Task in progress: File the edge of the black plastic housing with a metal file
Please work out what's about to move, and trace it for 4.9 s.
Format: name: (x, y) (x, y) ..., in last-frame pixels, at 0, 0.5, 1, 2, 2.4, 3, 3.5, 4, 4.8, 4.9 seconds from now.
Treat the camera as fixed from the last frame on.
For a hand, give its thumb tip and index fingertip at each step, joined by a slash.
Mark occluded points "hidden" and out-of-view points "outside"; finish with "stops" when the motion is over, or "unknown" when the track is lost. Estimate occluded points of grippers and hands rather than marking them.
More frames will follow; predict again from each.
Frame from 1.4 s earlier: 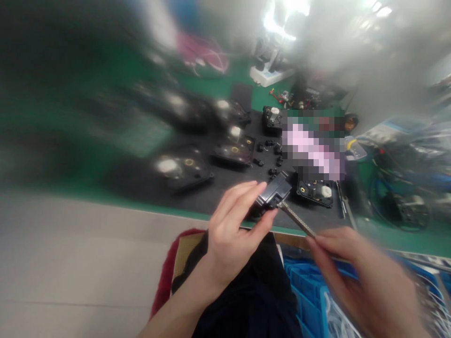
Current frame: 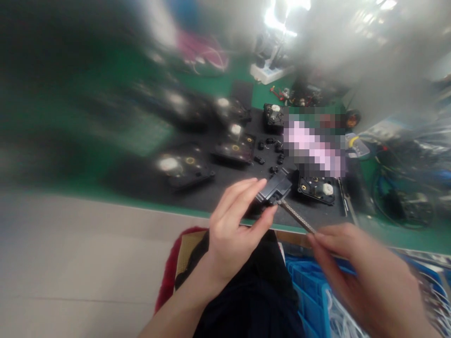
metal file with blue handle: (308, 228) (319, 214) (311, 210) (308, 203) (304, 229) (320, 212) (312, 208) (315, 231) (312, 218) (306, 225)
right hand: (314, 246)/(312, 248) (336, 230)/(330, 221) (321, 224)/(318, 215) (321, 215)/(316, 206) (310, 245)/(310, 244) (339, 227)/(333, 216) (328, 227)/(320, 218) (322, 248)/(324, 250) (320, 233)/(317, 227) (313, 242)/(312, 241)

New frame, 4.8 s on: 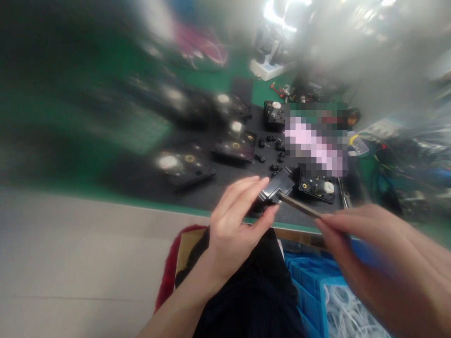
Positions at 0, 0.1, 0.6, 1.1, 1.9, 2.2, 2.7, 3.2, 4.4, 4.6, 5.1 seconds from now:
metal file with blue handle: (314, 216) (308, 223) (320, 216) (313, 219) (319, 210) (316, 202) (319, 208) (304, 228) (312, 218) (303, 227) (317, 217)
right hand: (323, 232)/(320, 225) (314, 240)/(314, 239) (334, 230)/(333, 228) (320, 234)/(322, 236) (345, 227)/(337, 223) (336, 216)/(327, 203) (339, 223)/(329, 213) (310, 239)/(310, 244) (320, 236)/(318, 233) (308, 240)/(308, 242) (333, 237)/(329, 228)

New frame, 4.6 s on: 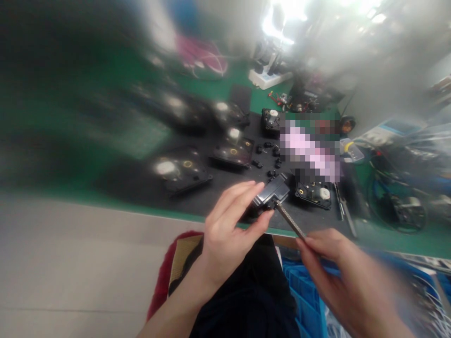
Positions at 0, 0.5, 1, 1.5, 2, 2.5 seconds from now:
metal file with blue handle: (300, 234) (312, 224) (308, 205) (307, 209) (309, 236) (315, 221)
right hand: (304, 247)/(304, 250) (327, 244)/(323, 235) (327, 211)/(317, 202) (328, 219)/(318, 217) (312, 255)/(315, 260) (333, 250)/(331, 237)

